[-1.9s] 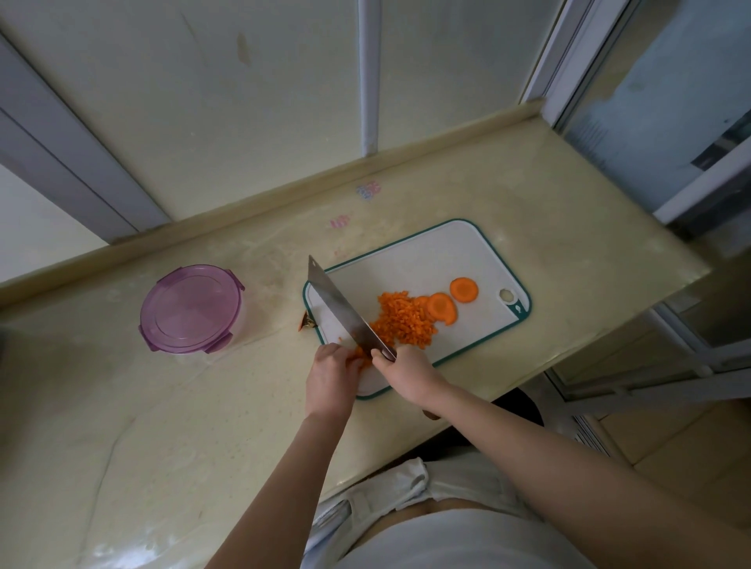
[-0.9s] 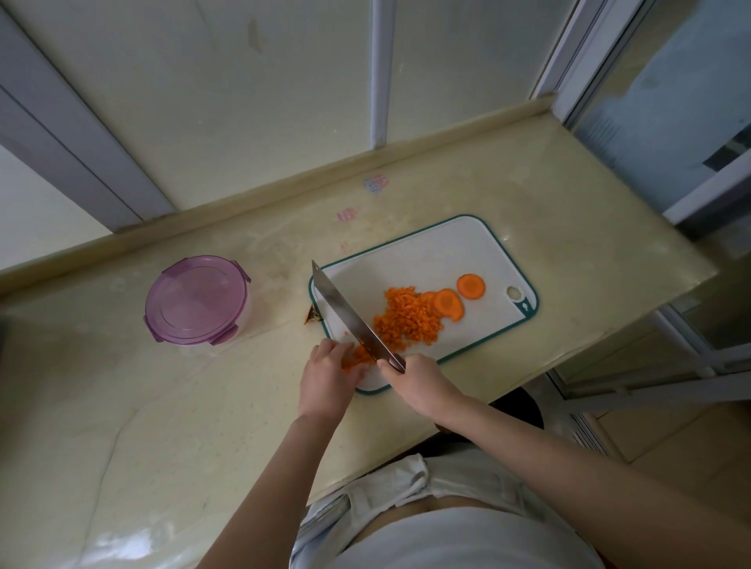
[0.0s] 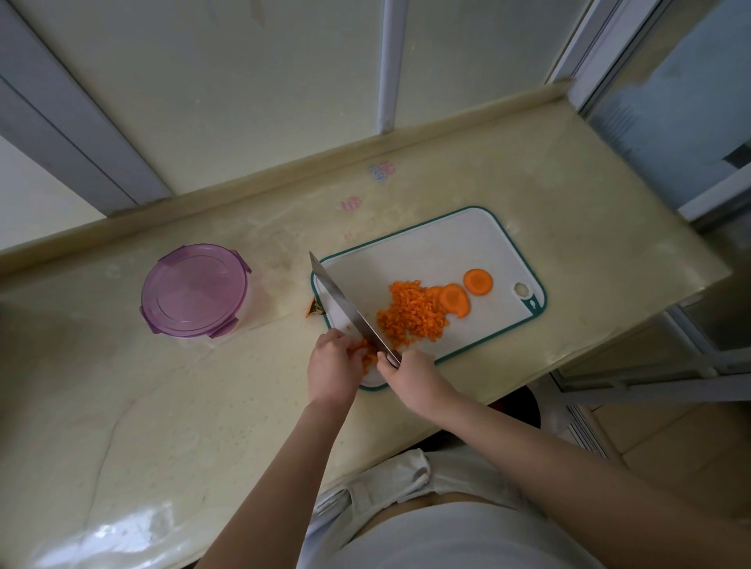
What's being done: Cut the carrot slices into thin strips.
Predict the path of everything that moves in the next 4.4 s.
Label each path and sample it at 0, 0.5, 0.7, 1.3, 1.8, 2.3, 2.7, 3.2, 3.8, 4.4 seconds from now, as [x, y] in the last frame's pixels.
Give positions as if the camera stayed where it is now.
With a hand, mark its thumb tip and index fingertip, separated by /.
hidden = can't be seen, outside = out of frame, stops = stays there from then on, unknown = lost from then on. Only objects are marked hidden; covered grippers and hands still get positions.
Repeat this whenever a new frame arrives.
steel cleaver with wooden handle: [364, 328] [387, 316] [383, 314] [381, 323] [374, 328] [376, 318] [384, 315] [372, 327] [363, 331] [382, 319]
right hand: [377, 355]/[400, 378] [393, 337]/[407, 364] [391, 338]/[408, 364] [394, 349]/[414, 375] [386, 352]/[405, 378] [386, 340]/[401, 364] [395, 337]/[411, 361] [383, 350]/[404, 375] [379, 355]/[404, 377] [392, 342]/[403, 366]

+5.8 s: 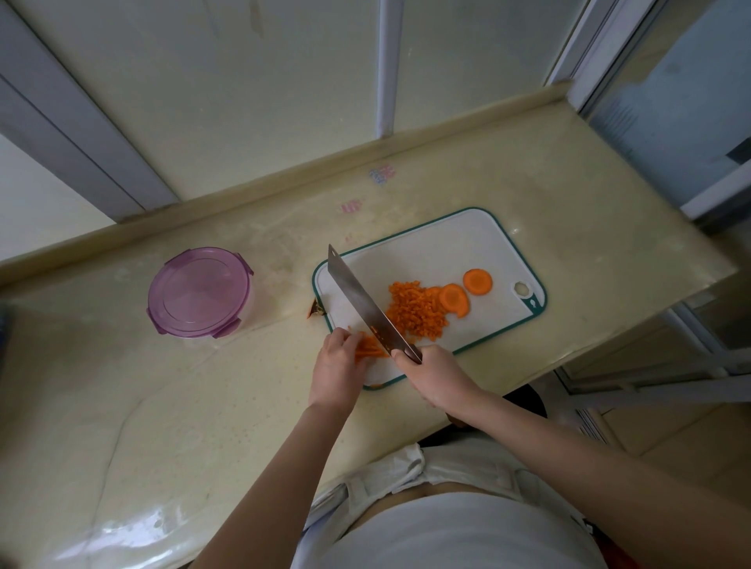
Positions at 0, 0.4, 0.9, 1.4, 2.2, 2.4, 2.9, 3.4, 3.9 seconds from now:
steel cleaver with wooden handle: [381, 325] [385, 326] [379, 325] [392, 313] [380, 328] [375, 327] [389, 317] [382, 323] [379, 330]
left hand: [367, 359]/[362, 339] [376, 356]/[368, 341] [373, 353]/[369, 349] [374, 349]/[371, 344] [367, 345]/[368, 349] [368, 346]/[369, 347] [368, 345]/[369, 345] [374, 349]/[364, 328] [364, 343]/[359, 339]
right hand: [392, 350]/[413, 376] [396, 350]/[416, 377] [389, 352]/[408, 378] [399, 335]/[415, 360] [390, 353]/[412, 379] [388, 353]/[407, 379] [399, 339]/[419, 363] [389, 348]/[409, 375] [385, 353]/[405, 383]

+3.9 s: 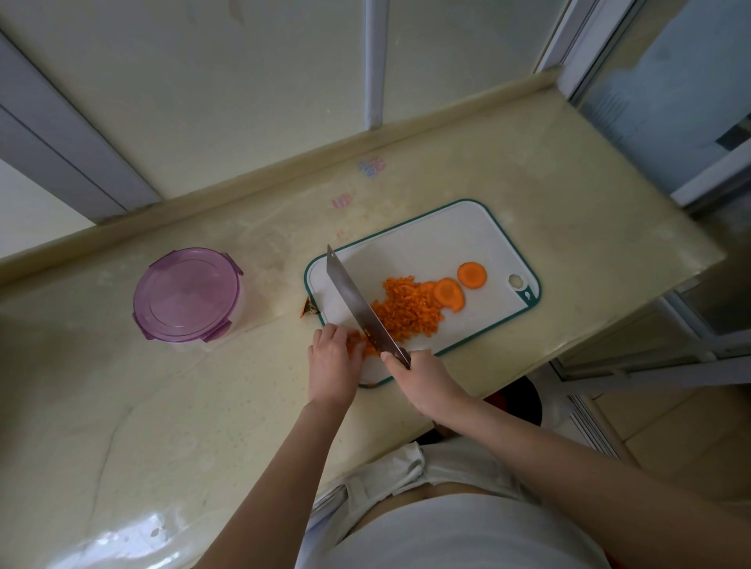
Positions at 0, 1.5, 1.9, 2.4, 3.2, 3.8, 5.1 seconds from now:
steel cleaver with wooden handle: [374, 328] [380, 320] [374, 323] [365, 326] [370, 310] [369, 325] [373, 316]
left hand: [359, 342]/[354, 337] [363, 359]/[358, 334] [364, 355]/[355, 336] [364, 363]/[360, 351] [364, 359]/[358, 351] [361, 353]/[358, 339] [363, 343]/[363, 334]
right hand: [381, 351]/[402, 381] [390, 343]/[410, 368] [385, 349]/[407, 374] [378, 350]/[401, 375] [381, 332]/[403, 358] [382, 350]/[410, 372] [384, 339]/[404, 364]

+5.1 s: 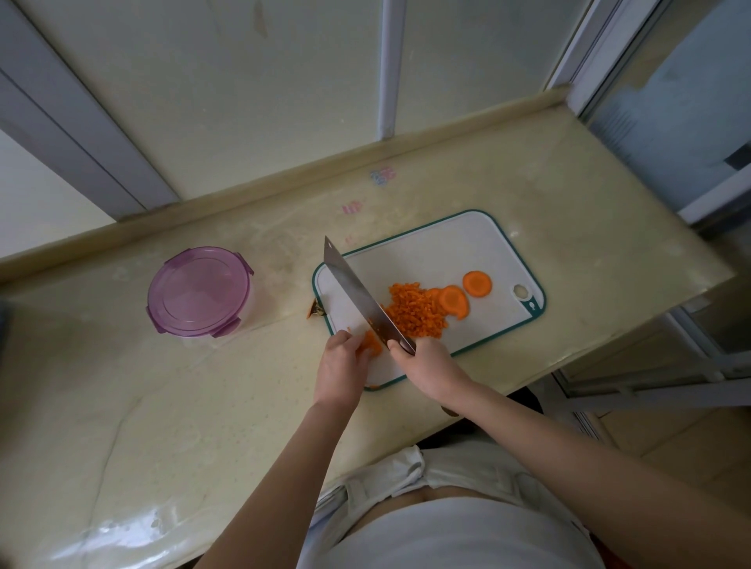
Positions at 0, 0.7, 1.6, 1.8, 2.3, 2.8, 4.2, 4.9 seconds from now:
left hand: [367, 346]/[367, 337] [364, 355]/[365, 349] [370, 353]/[368, 344] [370, 350]/[360, 334] [366, 352]/[367, 347] [366, 352]/[368, 349] stops
right hand: [389, 342]/[407, 367] [384, 350]/[406, 375] [398, 342]/[416, 364] [393, 345]/[408, 368] [390, 357]/[413, 379] [384, 355]/[407, 377] [393, 356]/[417, 380] [389, 344]/[408, 368]

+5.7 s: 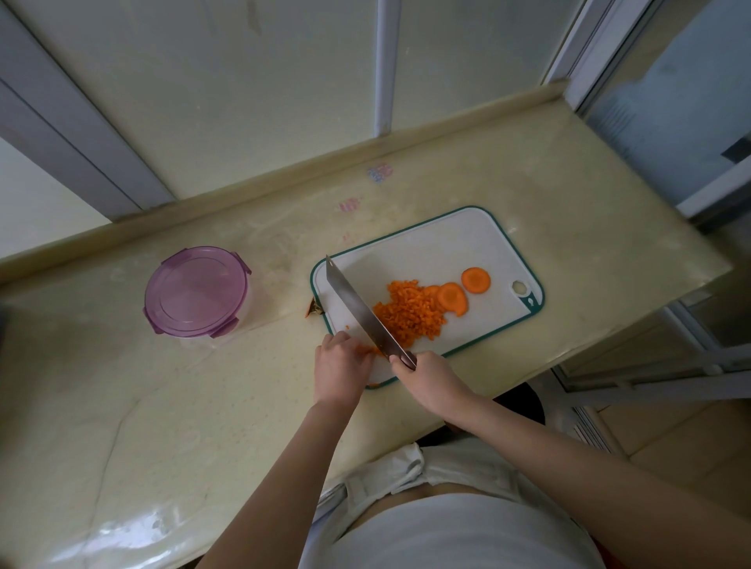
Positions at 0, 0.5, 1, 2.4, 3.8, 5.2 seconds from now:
steel cleaver with wooden handle: [377, 331] [376, 324] [379, 313] [381, 311] [478, 260] [519, 245]
bunch of round carrot slices: [458, 293] [458, 293] [458, 293] [458, 293] [458, 293] [486, 286]
left hand: [365, 358]/[371, 357] [370, 355]/[371, 354] [370, 353]/[368, 354] [373, 388]/[369, 375] [420, 296]/[417, 277] [477, 289]/[476, 272]
right hand: [391, 357]/[414, 380] [392, 347]/[414, 372] [393, 338]/[409, 363] [393, 337]/[411, 363] [478, 296]/[493, 326] [514, 277]/[523, 305]

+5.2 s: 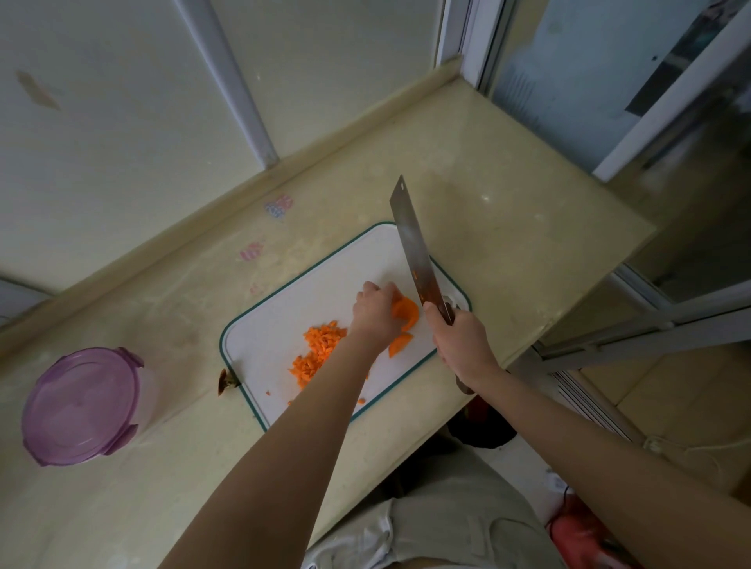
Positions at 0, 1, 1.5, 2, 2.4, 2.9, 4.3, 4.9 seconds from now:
steel cleaver with wooden handle: [422, 270] [414, 280] [407, 282] [399, 288] [340, 334] [292, 410] [298, 376] [290, 379]
bunch of round carrot slices: [404, 314] [393, 347] [370, 340] [357, 329] [267, 325] [205, 365] [292, 403] [291, 404]
left hand: [399, 317]/[395, 297] [399, 354]/[392, 332] [370, 342]/[368, 322] [358, 333]/[356, 323] [275, 323]/[273, 319] [221, 359]/[214, 358] [308, 403]/[276, 377] [306, 408]/[281, 378]
right hand: [426, 304]/[438, 335] [419, 315]/[431, 347] [411, 318]/[426, 349] [406, 325]/[424, 355] [352, 365]/[377, 393] [304, 427]/[329, 447] [314, 403]/[336, 425] [310, 406]/[333, 428]

